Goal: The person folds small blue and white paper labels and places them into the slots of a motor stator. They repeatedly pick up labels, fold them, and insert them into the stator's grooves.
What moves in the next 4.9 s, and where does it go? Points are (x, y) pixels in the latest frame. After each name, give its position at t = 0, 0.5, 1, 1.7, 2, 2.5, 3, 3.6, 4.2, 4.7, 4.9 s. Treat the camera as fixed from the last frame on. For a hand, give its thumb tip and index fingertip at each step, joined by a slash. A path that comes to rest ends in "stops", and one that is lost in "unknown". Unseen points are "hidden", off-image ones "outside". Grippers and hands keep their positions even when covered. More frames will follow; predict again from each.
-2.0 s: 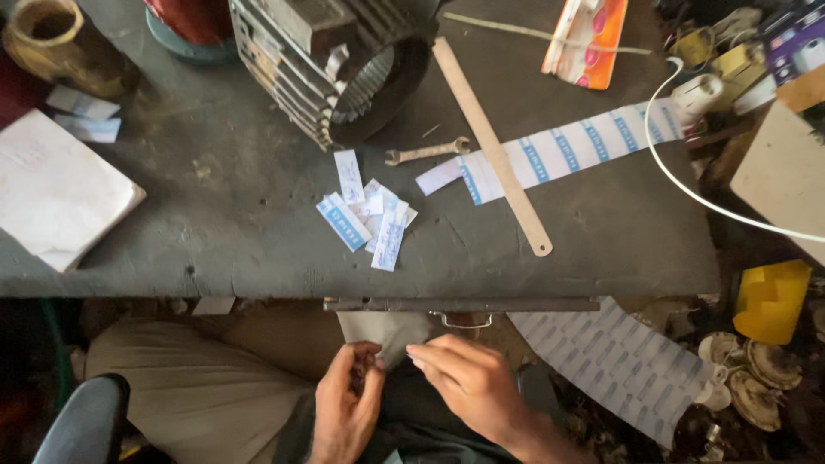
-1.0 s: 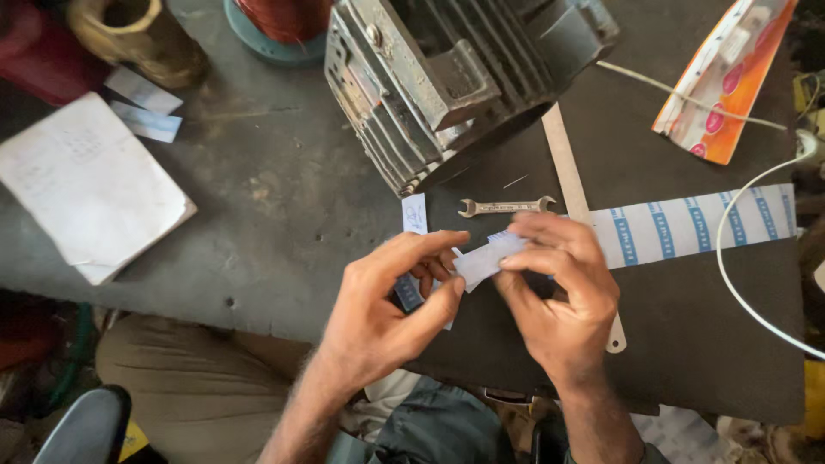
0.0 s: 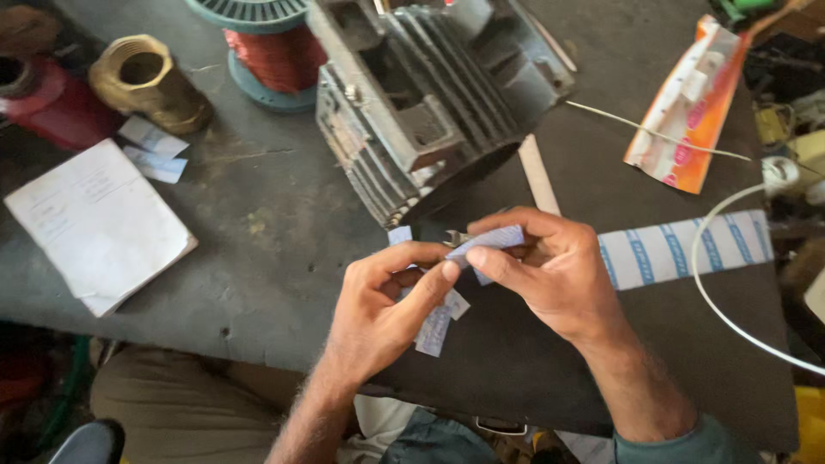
small white paper label: (487, 242) (493, 248) (491, 251) (475, 251) (487, 252) (489, 264) (484, 262) (483, 259) (458, 262) (458, 268) (455, 272)
left hand: (451, 272)/(454, 263) (451, 270)/(461, 260) (448, 266)/(459, 255) (434, 258)/(435, 227) (444, 274)/(454, 258) (443, 278)/(454, 267) (446, 272)/(448, 271) (445, 270)/(449, 265) (450, 270)/(446, 256) (449, 276)/(449, 263) (445, 274)/(445, 268)
right hand: (477, 256)/(472, 232) (475, 262)/(469, 251) (475, 262)/(470, 250) (466, 263)/(456, 232) (472, 265)/(465, 249) (471, 273)/(468, 262) (467, 276)/(463, 263) (466, 270)/(462, 256) (470, 270)/(471, 247) (474, 266)/(469, 255) (468, 273)/(463, 263)

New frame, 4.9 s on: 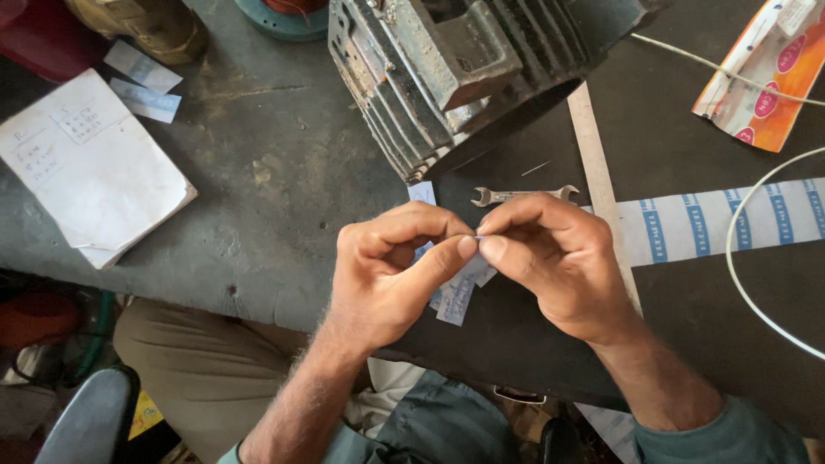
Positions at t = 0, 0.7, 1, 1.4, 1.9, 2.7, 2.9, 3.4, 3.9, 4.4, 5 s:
small white paper label: (478, 245) (516, 213) (515, 225) (517, 229) (517, 236) (506, 234) (506, 234) (477, 235) (485, 246) (517, 262) (505, 270)
small steel wrench: (521, 195) (521, 195) (521, 195) (521, 195) (521, 195) (521, 195) (521, 195) (521, 195) (521, 195) (521, 195) (643, 282)
left hand: (467, 247)/(467, 241) (469, 239)/(477, 223) (469, 250)/(479, 238) (468, 254)/(479, 244) (468, 251)/(475, 244) (466, 241)/(468, 238) (467, 231)/(462, 230) (464, 237)/(463, 220) (472, 252)/(474, 237) (506, 314)/(533, 287) (509, 332)/(524, 295)
right hand: (494, 246)/(487, 234) (499, 230)/(503, 209) (499, 244)/(497, 232) (500, 250)/(500, 241) (497, 253)/(496, 249) (486, 253)/(496, 226) (484, 252)/(496, 228) (493, 246)/(493, 213) (498, 237)/(495, 228) (548, 203)/(554, 178) (596, 283)/(587, 254)

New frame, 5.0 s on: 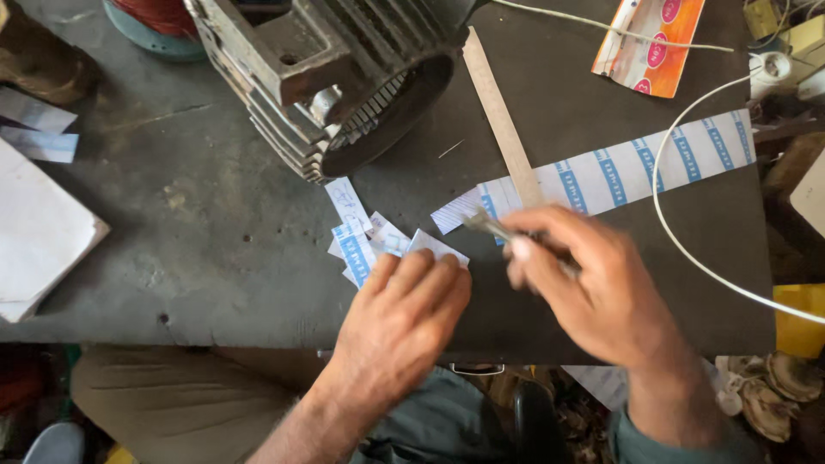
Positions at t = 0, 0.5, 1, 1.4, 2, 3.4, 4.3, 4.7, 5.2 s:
small white paper label: (438, 249) (438, 242) (439, 245) (438, 243) hidden (475, 249) (466, 250) (473, 259) (476, 262)
small steel wrench: (516, 240) (509, 269) (508, 269) (511, 279) (557, 277) (554, 291) (531, 301) (529, 320) (572, 238)
left hand: (450, 310)/(459, 271) (459, 320)/(458, 266) (455, 316)/(456, 270) (456, 314)/(459, 265) (450, 290)/(476, 254) (469, 325)/(486, 274) (465, 331)/(475, 280) (467, 327)/(479, 277) (462, 294)/(475, 260)
right hand: (522, 249)/(511, 222) (487, 275)/(490, 255) (493, 271)/(496, 253) (491, 278)/(493, 265) (534, 265)/(537, 247) (523, 284)/(533, 266) (510, 283)/(516, 268) (502, 301)/(511, 288) (506, 259)/(522, 229)

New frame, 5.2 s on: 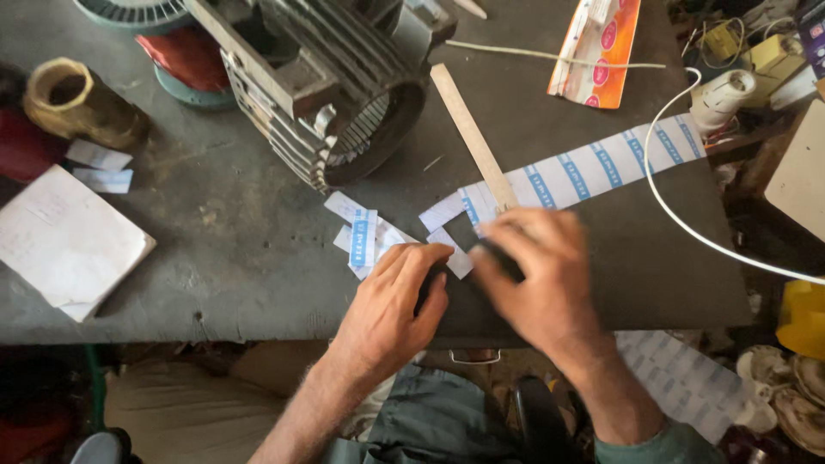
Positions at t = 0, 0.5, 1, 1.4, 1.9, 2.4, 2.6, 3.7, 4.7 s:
small white paper label: (450, 253) (451, 242) (447, 238) (414, 232) (393, 201) hidden hidden (394, 148) (372, 150)
left hand: (442, 283)/(447, 250) (440, 241)/(429, 227) (426, 236)/(430, 228) (406, 251)/(405, 230) (364, 233)/(357, 208) (311, 201)/(309, 189) (318, 206)/(316, 194) (324, 210)/(320, 200) (325, 208)/(323, 199)
right hand: (480, 251)/(489, 222) (454, 264)/(459, 236) (447, 253)/(444, 217) (425, 247)/(420, 213) (389, 215)/(388, 185) (374, 148)/(377, 131) (370, 148)/(369, 133) (364, 137)/(374, 128) (364, 159)/(373, 140)

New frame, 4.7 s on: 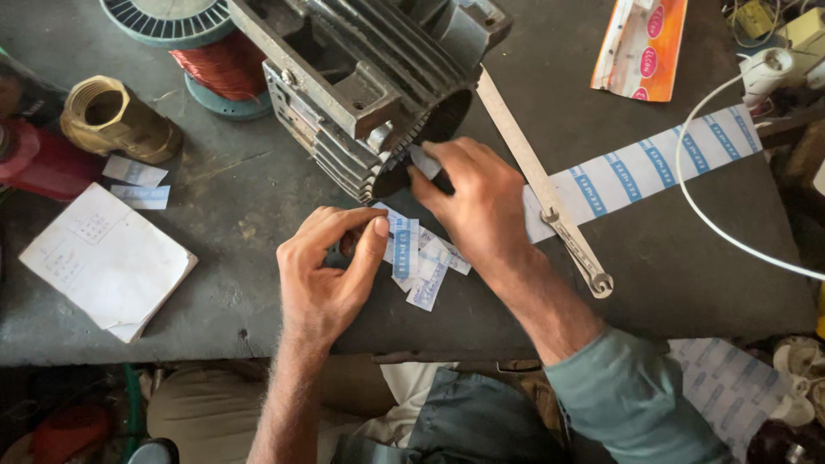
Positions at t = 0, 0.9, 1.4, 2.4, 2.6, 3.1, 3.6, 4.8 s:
left hand: (382, 223)/(379, 213) (381, 224)/(378, 212) (379, 220)/(375, 212) (390, 220)/(384, 210) (389, 221)/(383, 211) (388, 224)/(382, 213) (388, 222)/(382, 214) (262, 181)/(279, 163)
right hand: (415, 170)/(426, 151) (423, 170)/(431, 154) (415, 159)/(424, 139) stops

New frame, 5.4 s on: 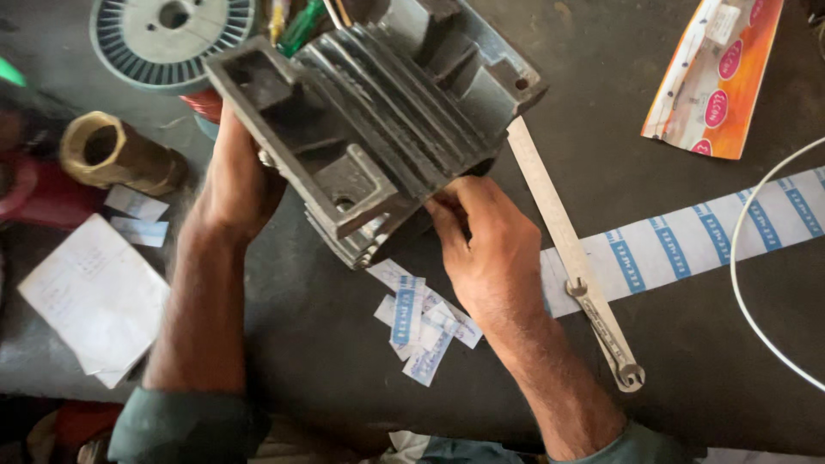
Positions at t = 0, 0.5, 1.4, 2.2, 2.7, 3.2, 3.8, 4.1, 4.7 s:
gray finned motor stator: (380, 126) (373, 124) (513, 182) (453, 166) (422, 170) (368, 152) stops
blue-striped paper label: (407, 311) (407, 311) (407, 311) (407, 311) (407, 311) (407, 311) (417, 308) (422, 303) (430, 292)
left hand: (239, 75)/(311, 80) (230, 104)/(309, 97) (457, 328)/(365, 238) (409, 341)/(315, 248) (444, 338)/(314, 277) (215, 132)/(259, 76) (269, 266)/(233, 216) (407, 345)/(384, 319) (434, 323)/(413, 295)
right hand: (434, 205)/(441, 197) (433, 204)/(438, 192) (596, 192)/(571, 177) (510, 198)/(474, 165) (523, 254)/(551, 195) (430, 303)/(419, 258) (420, 343)/(426, 271) (425, 338)/(427, 272) (438, 321)/(423, 250)

